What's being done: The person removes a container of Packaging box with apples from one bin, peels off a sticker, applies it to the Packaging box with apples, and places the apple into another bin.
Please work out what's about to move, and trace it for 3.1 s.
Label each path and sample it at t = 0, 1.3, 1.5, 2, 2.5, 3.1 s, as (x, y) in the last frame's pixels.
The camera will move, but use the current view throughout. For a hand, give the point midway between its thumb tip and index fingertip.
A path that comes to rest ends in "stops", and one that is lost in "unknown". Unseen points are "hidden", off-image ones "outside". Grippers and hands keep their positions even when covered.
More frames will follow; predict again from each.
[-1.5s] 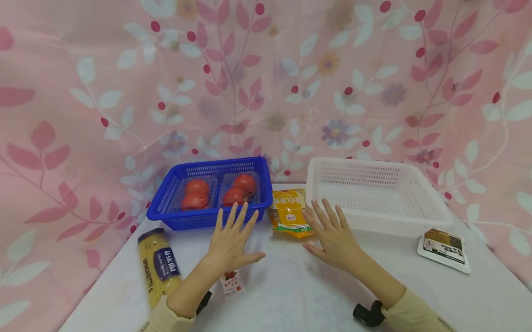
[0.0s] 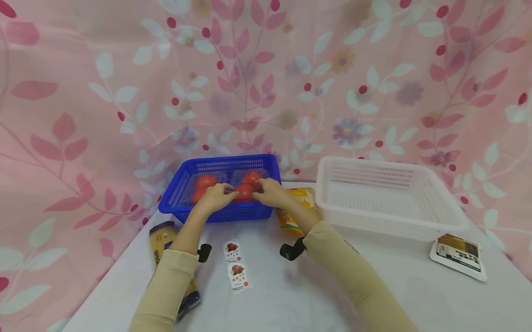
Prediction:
clear plastic box of red fruit: (248, 186) (247, 181) (248, 181) (249, 181) (246, 180) (256, 166)
left hand: (234, 192) (244, 183) (244, 183) (245, 183) (245, 182) (252, 164)
right hand: (251, 189) (250, 179) (248, 179) (248, 179) (245, 178) (252, 158)

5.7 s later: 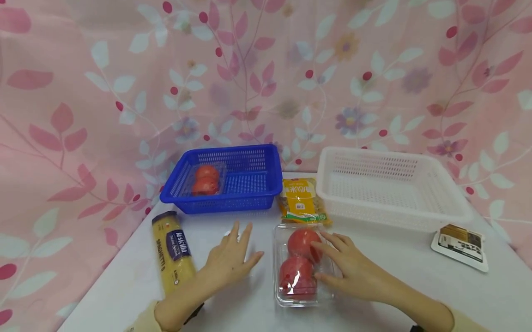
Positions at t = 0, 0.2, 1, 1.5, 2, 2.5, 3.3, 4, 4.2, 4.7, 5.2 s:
white sticker backing strip: (240, 263) (240, 263) (246, 260) (252, 259) (278, 242) (297, 247) (300, 247) (303, 253) (302, 254) (291, 251) (273, 250)
fruit label sticker: (235, 243) (235, 243) hidden hidden (272, 230) (296, 237) (300, 243) (304, 239) (305, 238) (306, 234) (306, 229)
left hand: (255, 241) (240, 238) (243, 255) (245, 250) (274, 247) (299, 268) (305, 279) (298, 273) (296, 272) (286, 264) (267, 257)
right hand: (311, 261) (311, 260) (313, 259) (309, 260) (298, 252) (304, 256) (310, 261) (317, 250) (318, 250) (322, 245) (319, 238)

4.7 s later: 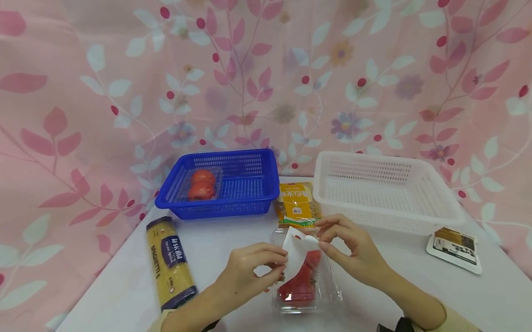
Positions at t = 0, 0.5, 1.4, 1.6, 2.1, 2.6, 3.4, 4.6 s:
white sticker backing strip: (292, 257) (276, 262) (236, 294) (236, 290) (245, 297) stops
fruit label sticker: (304, 239) (304, 234) (301, 244) (301, 247) (300, 249) (304, 254) hidden (300, 255)
left hand: (284, 269) (265, 263) (243, 269) (243, 269) (285, 256) (302, 256) (300, 262) (284, 260)
right hand: (321, 249) (317, 243) (309, 257) (309, 261) (308, 267) (306, 271) (297, 276) (298, 297)

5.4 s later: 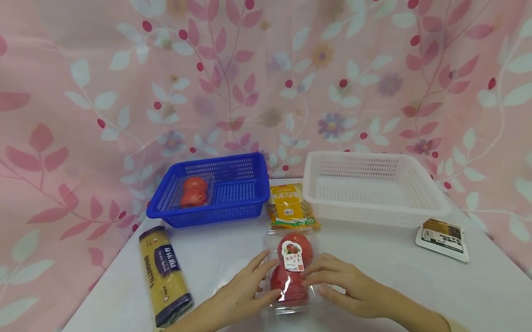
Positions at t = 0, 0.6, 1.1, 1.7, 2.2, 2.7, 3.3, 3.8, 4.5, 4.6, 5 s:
clear plastic box of red fruit: (292, 269) (292, 269) (293, 269) (299, 265) (309, 261) (329, 233) (360, 194) (375, 178) (384, 182) (383, 184) (383, 188)
fruit label sticker: (292, 255) (292, 255) (291, 255) (299, 250) (311, 247) (328, 217) (360, 181) (377, 165) (383, 170) (382, 172) (382, 178)
left hand: (278, 277) (280, 281) (286, 285) (296, 282) (307, 283) (326, 254) (361, 212) (376, 191) (385, 188) stops
right hand: (309, 289) (307, 284) (304, 286) (308, 287) (322, 287) (336, 256) (364, 209) (379, 188) (388, 184) (388, 185) (388, 189)

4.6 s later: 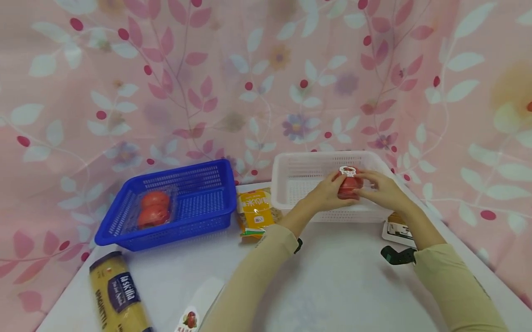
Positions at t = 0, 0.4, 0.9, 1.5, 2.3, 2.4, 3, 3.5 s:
fruit label sticker: (347, 172) (348, 177) (347, 178) (349, 179) (349, 179) (350, 180) (348, 181) (346, 182)
left hand: (351, 187) (352, 189) (350, 191) (346, 192) (338, 194) (336, 196) (289, 191) (236, 181)
right hand: (354, 184) (354, 187) (353, 191) (355, 190) (359, 186) (360, 186) (329, 187) (266, 190)

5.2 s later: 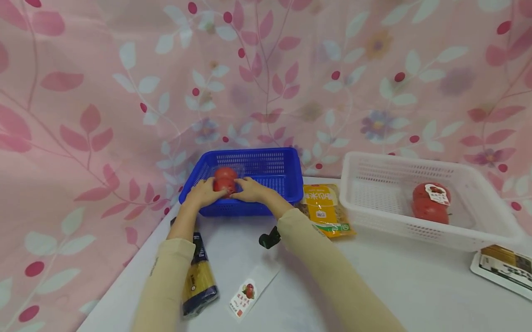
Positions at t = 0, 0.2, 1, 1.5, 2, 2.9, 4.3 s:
clear plastic box of red fruit: (224, 182) (225, 181) (228, 181) (230, 181) (232, 182) (246, 175) (314, 198)
left hand: (217, 184) (219, 185) (224, 185) (224, 186) (226, 184) (238, 169) (307, 213)
right hand: (229, 188) (229, 189) (230, 188) (229, 187) (230, 186) (245, 168) (326, 205)

